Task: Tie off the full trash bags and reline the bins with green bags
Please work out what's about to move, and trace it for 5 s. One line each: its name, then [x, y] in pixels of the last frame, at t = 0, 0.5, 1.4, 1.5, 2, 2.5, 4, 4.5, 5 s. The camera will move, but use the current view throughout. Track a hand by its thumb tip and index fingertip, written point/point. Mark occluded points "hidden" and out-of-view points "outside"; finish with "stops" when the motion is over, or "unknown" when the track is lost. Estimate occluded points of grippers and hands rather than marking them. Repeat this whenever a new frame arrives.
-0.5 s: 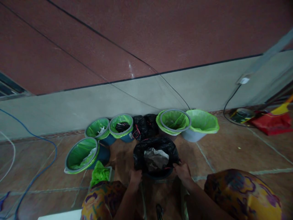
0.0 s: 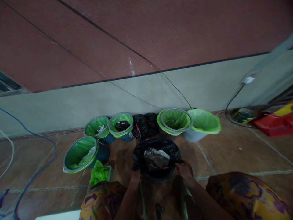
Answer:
black trash bag with red drawstring: [157, 156] [158, 159] [157, 159] [157, 159] [156, 157] [154, 158] [153, 158] [161, 161] [159, 159]
right hand: [176, 162]/[177, 161] [180, 159]/[183, 156] [171, 166]/[169, 168] [170, 167]/[168, 168] [164, 171]/[162, 174] [152, 142]/[149, 140] [156, 138]/[152, 137] [161, 140]/[157, 140] [159, 151]/[156, 149]

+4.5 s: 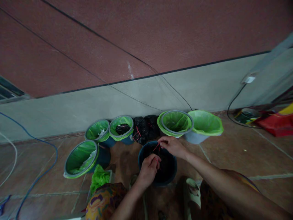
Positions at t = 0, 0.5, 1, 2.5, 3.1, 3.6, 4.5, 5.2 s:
left hand: [157, 157]/[161, 163] [154, 146]/[158, 145] [157, 151]/[163, 147] [154, 142]/[156, 145] [159, 148]/[161, 152] [160, 154]/[163, 159] [163, 155]/[165, 161] [161, 159]/[164, 158]
right hand: [160, 144]/[157, 144] [159, 156]/[156, 153] [156, 152]/[160, 156] [159, 147]/[163, 151] [161, 139]/[163, 142] [169, 138]/[169, 138] [160, 142]/[162, 135] [167, 165]/[170, 165]

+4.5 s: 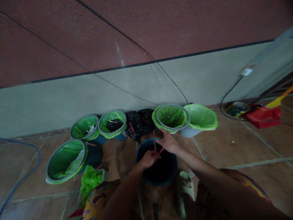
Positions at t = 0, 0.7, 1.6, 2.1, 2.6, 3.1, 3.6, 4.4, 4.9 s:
left hand: [158, 154]/[161, 160] [156, 158]/[159, 157] [157, 156]/[159, 155] [157, 156]/[160, 158] [155, 155]/[157, 155] [157, 155]/[158, 156] [154, 153]/[155, 155] [160, 155]/[160, 159] [158, 151]/[159, 155]
right hand: [156, 141]/[157, 132] [163, 164]/[166, 165] [161, 158]/[158, 158] [160, 158]/[164, 158] [166, 156]/[170, 155] [160, 157]/[159, 157] [167, 159]/[167, 162] [161, 152]/[160, 157] [157, 141]/[155, 139]

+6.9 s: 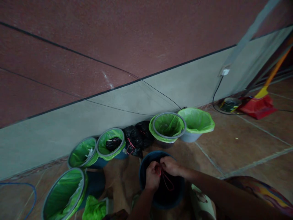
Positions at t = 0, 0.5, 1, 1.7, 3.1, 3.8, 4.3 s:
black trash bag with red drawstring: [165, 185] [165, 184] [165, 184] [164, 183] [164, 187] [163, 188] [162, 179]
left hand: [160, 168]/[161, 169] [160, 168]/[161, 169] [158, 170]/[160, 172] [156, 169]/[157, 172] [160, 180]/[164, 178] [156, 175]/[160, 176] [155, 172]/[158, 172]
right hand: [163, 164]/[162, 168] [162, 165]/[161, 169] [169, 166]/[167, 167] [170, 166]/[167, 165] unknown

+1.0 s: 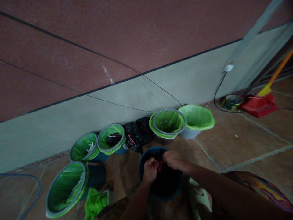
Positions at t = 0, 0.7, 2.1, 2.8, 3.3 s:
left hand: [157, 165]/[159, 167] [155, 164]/[156, 167] [159, 175]/[163, 172] [155, 169]/[159, 170] [154, 167]/[157, 166]

